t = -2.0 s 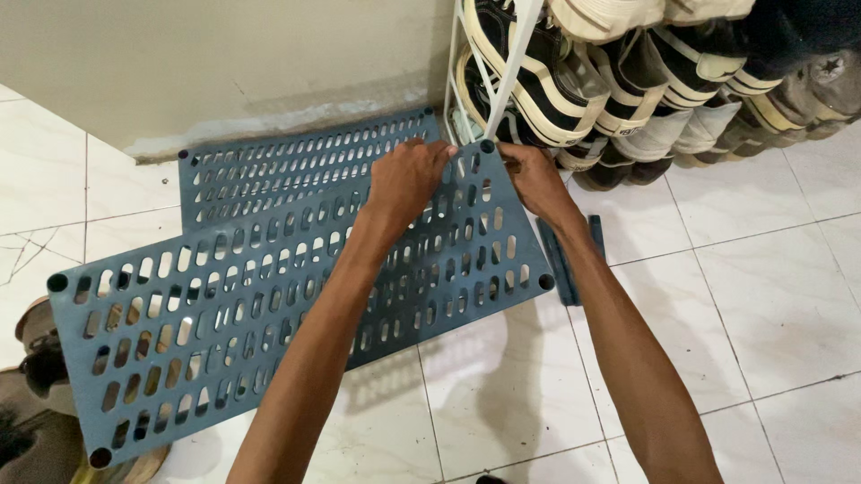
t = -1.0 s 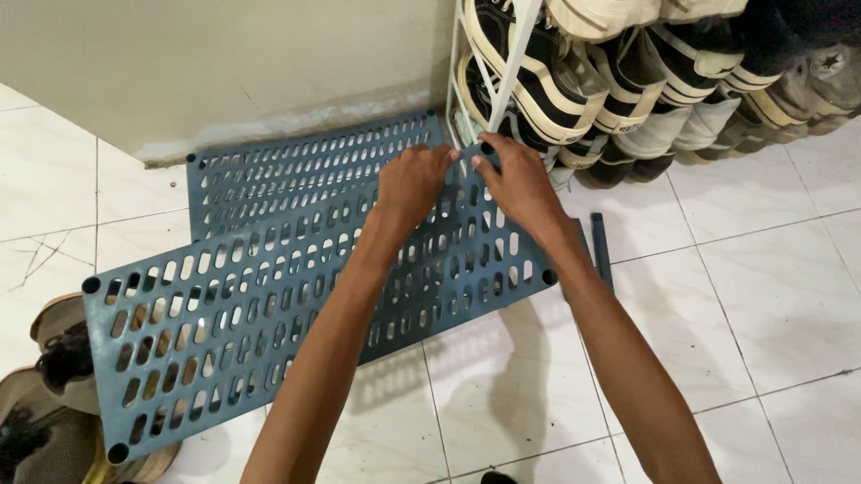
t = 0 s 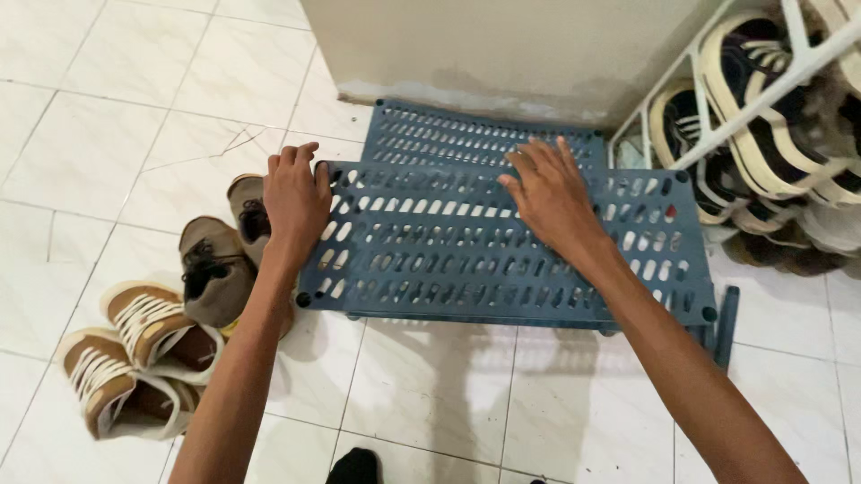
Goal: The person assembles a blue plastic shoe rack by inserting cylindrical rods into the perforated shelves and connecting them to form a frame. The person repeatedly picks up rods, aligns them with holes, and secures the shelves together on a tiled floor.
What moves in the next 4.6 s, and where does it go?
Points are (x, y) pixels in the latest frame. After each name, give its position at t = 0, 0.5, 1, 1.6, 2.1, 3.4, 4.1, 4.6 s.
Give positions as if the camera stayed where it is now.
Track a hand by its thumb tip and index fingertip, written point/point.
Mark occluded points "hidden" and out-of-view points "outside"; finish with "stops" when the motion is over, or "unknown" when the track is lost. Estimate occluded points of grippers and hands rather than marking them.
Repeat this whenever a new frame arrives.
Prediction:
blue plastic two-tier shoe rack: (500, 246) (521, 239) (515, 239) (513, 238) (512, 241) (478, 232) (466, 233) (465, 233)
left hand: (322, 166)/(315, 147) (340, 192)/(336, 161) (347, 181)/(345, 160) (345, 180)/(342, 162) (339, 184)/(341, 163) (306, 276)/(306, 254) (320, 285)/(307, 267) (313, 287)/(296, 263)
right hand: (504, 182)/(512, 156) (360, 152)/(365, 138) (337, 157)/(349, 157) (346, 156)/(352, 157) (348, 159)/(352, 157) (303, 271)/(303, 255) (305, 265)/(306, 256) (300, 262)/(291, 238)

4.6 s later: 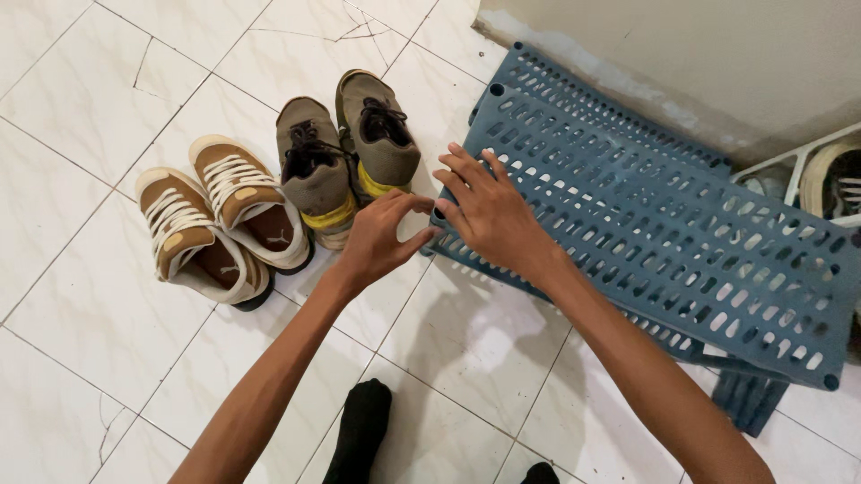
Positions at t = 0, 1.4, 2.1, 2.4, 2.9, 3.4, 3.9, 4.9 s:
blue plastic two-tier shoe rack: (639, 239) (646, 243) (643, 246) (645, 243) (645, 238) (617, 221) (613, 229) (594, 263)
left hand: (437, 233)/(429, 202) (445, 176)/(447, 206) (441, 184)/(440, 216) (440, 181)/(442, 214) (444, 182)/(440, 204) (515, 163)/(512, 116) (562, 154)/(571, 115) (580, 226)/(606, 209)
right hand: (439, 205)/(436, 174) (468, 156)/(492, 120) (475, 106)/(486, 107) (477, 105)/(489, 108) (575, 122)/(593, 137) (624, 144)/(640, 152) (626, 148)/(644, 153) (586, 228)/(620, 222)

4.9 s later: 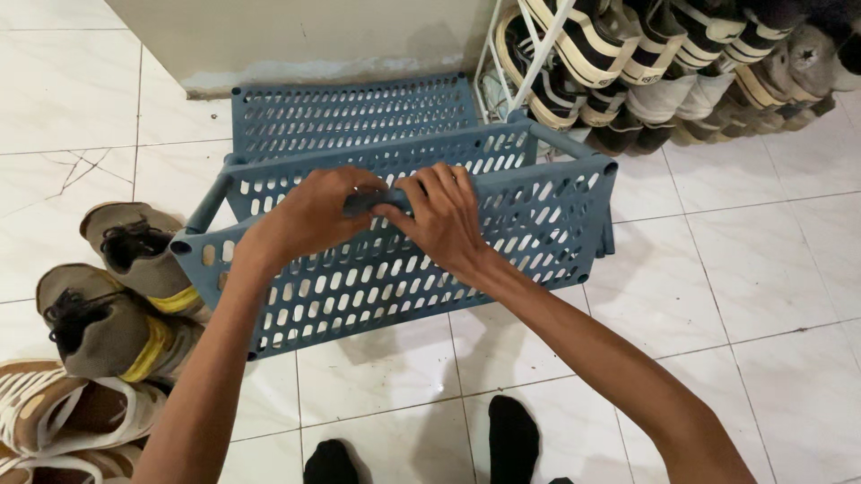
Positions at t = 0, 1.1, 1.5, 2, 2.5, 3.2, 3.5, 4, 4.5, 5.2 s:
blue plastic two-tier shoe rack: (404, 235) (422, 253) (421, 247) (400, 241) (427, 241) (438, 241) (432, 240) (420, 236) (429, 239) (429, 227)
left hand: (369, 215)/(379, 188) (416, 281)/(424, 278) (462, 250)/(466, 237) (600, 295)/(584, 252) (606, 284)/(581, 249) (607, 285)/(585, 259) (600, 284)/(579, 270) (598, 282)/(579, 260) (599, 278)/(573, 262) (592, 280)/(572, 257)
right hand: (375, 213)/(399, 189) (427, 318)/(435, 297) (462, 284)/(469, 278) (584, 215)/(582, 213) (580, 221)/(576, 231) (570, 195)/(555, 209) (557, 195)/(573, 212) (546, 200)/(556, 215) (553, 185)/(568, 212) (557, 181)/(553, 205)

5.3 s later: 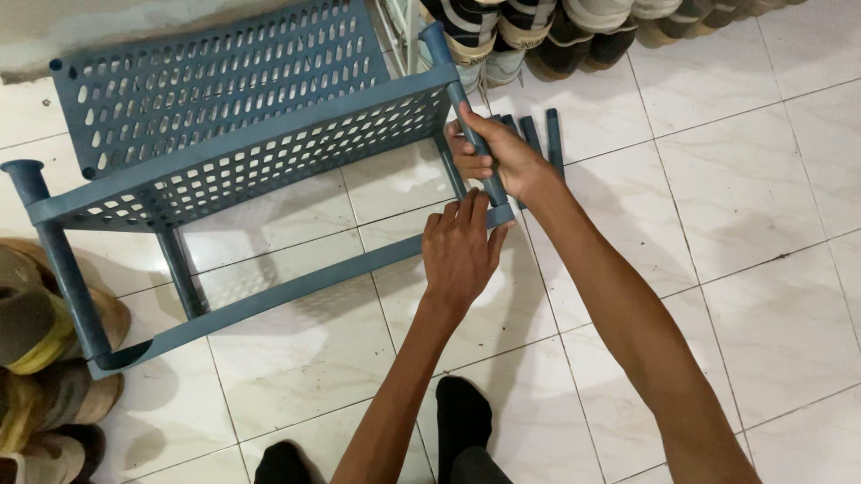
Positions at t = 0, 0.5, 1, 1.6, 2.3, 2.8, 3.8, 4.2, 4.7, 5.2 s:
blue plastic two-tier shoe rack: (276, 202) (269, 204) (268, 217) (111, 346) (111, 346) (258, 237) (285, 220) (285, 225) (293, 235) (353, 217)
left hand: (508, 224)/(482, 201) (504, 224)/(479, 200) (482, 241)/(453, 213) (197, 333)/(140, 322) (315, 245)/(297, 225) (439, 122)/(439, 81) (438, 126)/(451, 81) (437, 132)/(448, 83) (434, 140)/(444, 88) (273, 217)/(255, 178)
right hand: (463, 106)/(459, 138) (449, 110)/(462, 148) (431, 125)/(462, 88) (223, 226)/(245, 218) (371, 172)/(385, 172) (469, 122)/(467, 137) (465, 119)/(478, 139) (464, 125)/(484, 139) (456, 132)/(481, 129) (340, 182)/(348, 148)

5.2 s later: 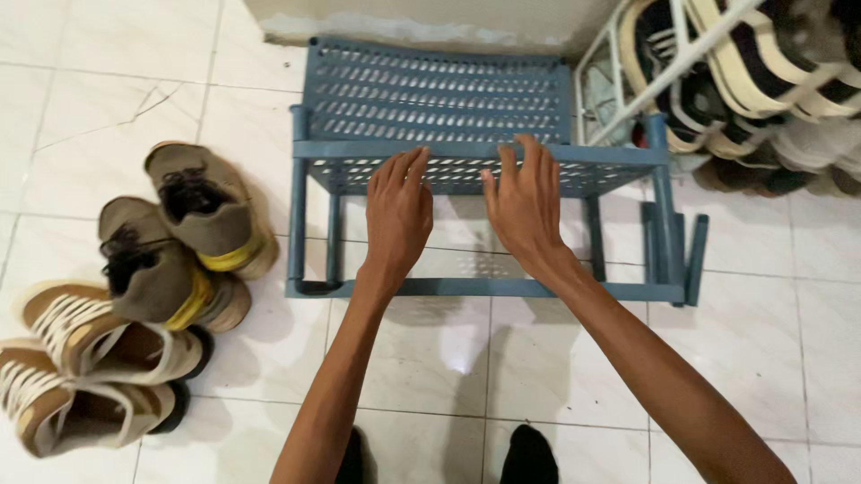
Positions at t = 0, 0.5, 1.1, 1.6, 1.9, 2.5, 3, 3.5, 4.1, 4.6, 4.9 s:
blue plastic two-tier shoe rack: (482, 208) (498, 218) (483, 216) (481, 217) (486, 217) (491, 215) (489, 220) (445, 217) (433, 225) (429, 265) (424, 259)
left hand: (422, 185)/(425, 150) (285, 284)/(265, 259) (319, 300)/(296, 266) (317, 301)/(294, 274) (317, 298)/(303, 269) (323, 297)/(306, 274) (383, 303)/(375, 274) (407, 291)/(409, 267) (390, 273)/(390, 250) (387, 244)/(381, 223) (390, 196)/(386, 184)
right hand: (484, 177)/(501, 152) (307, 203)/(317, 211) (304, 199)/(317, 209) (311, 173)/(300, 196) (315, 172)/(316, 192) (319, 176)/(326, 198) (341, 210)/(361, 228) (413, 213)/(431, 224) (460, 278)/(477, 254) (461, 250)/(480, 224) (471, 207)/(483, 182)

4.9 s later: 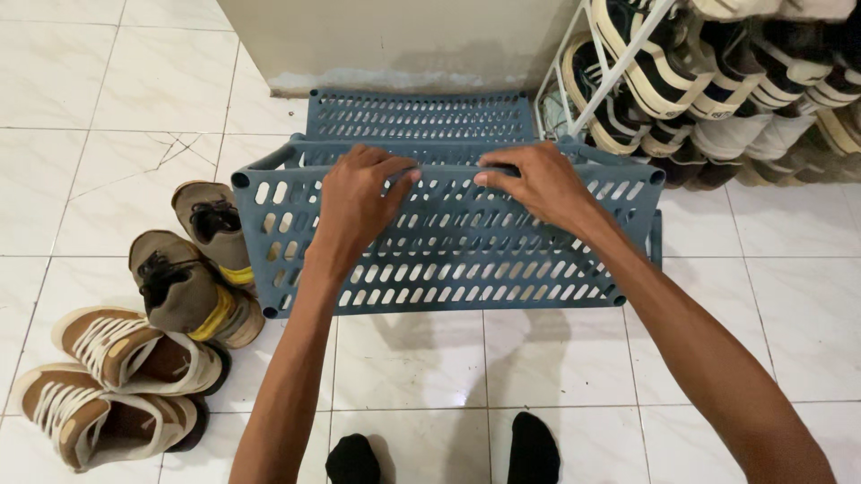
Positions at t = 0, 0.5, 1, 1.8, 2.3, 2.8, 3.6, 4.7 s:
blue plastic two-tier shoe rack: (444, 229) (444, 222) (444, 201) (440, 186) (434, 187) (430, 190) (432, 250) (414, 240)
left hand: (414, 175)/(410, 166) (417, 173)/(416, 146) (454, 271)/(453, 193) (406, 239)/(440, 198) (417, 231)/(440, 183) (421, 179)/(441, 156) (421, 187)/(436, 179) (447, 188)/(454, 169)
right hand: (479, 182)/(485, 165) (465, 157)/(473, 148) (465, 143)/(470, 127) (456, 156)/(479, 113) (449, 180)/(451, 158) (456, 188)/(467, 153) (465, 203)/(460, 178) (469, 187)/(473, 162)

